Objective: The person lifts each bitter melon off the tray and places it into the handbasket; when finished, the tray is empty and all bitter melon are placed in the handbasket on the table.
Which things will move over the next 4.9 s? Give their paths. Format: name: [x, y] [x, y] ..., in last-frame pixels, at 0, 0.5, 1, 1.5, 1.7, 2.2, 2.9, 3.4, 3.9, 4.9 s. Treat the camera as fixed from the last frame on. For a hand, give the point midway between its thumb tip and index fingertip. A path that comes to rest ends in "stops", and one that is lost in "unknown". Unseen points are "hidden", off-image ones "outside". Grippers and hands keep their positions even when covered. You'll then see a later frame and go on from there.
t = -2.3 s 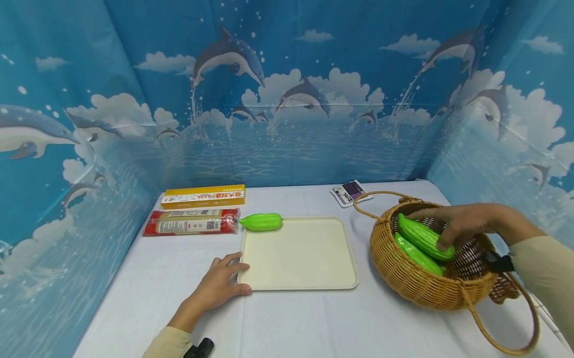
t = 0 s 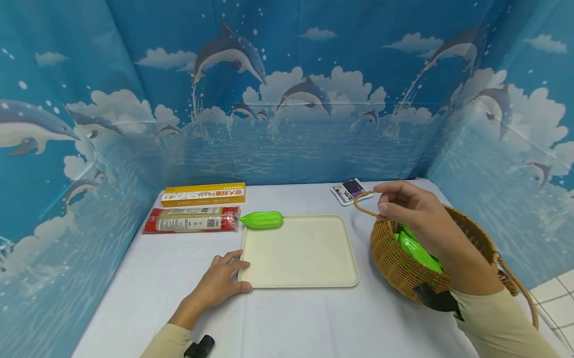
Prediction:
green bitter melon: [263, 220] [263, 220] [263, 220] [263, 220] [263, 220] [263, 220] [262, 221] [262, 219] [264, 210] [306, 168]
right hand: [384, 199] [328, 205] [303, 203] [287, 209] [282, 208] [274, 210] [271, 220] [272, 219] [274, 209] [315, 166]

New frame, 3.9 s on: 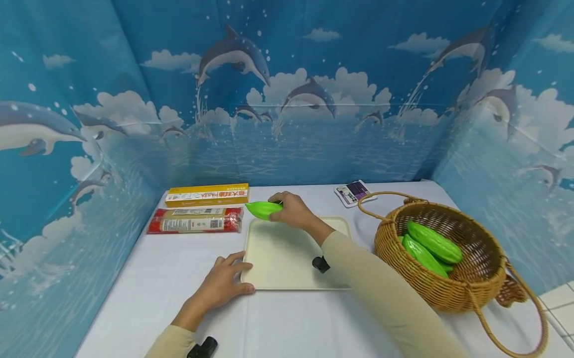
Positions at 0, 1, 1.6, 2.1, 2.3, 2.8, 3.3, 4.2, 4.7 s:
green bitter melon: [267, 211] [310, 169] [370, 162] [398, 170] [406, 176] [419, 191] [436, 218] [437, 243] [435, 244]
right hand: [277, 210] [318, 167] [377, 158] [407, 166] [414, 170] [428, 187] [441, 210] [436, 233] [434, 235]

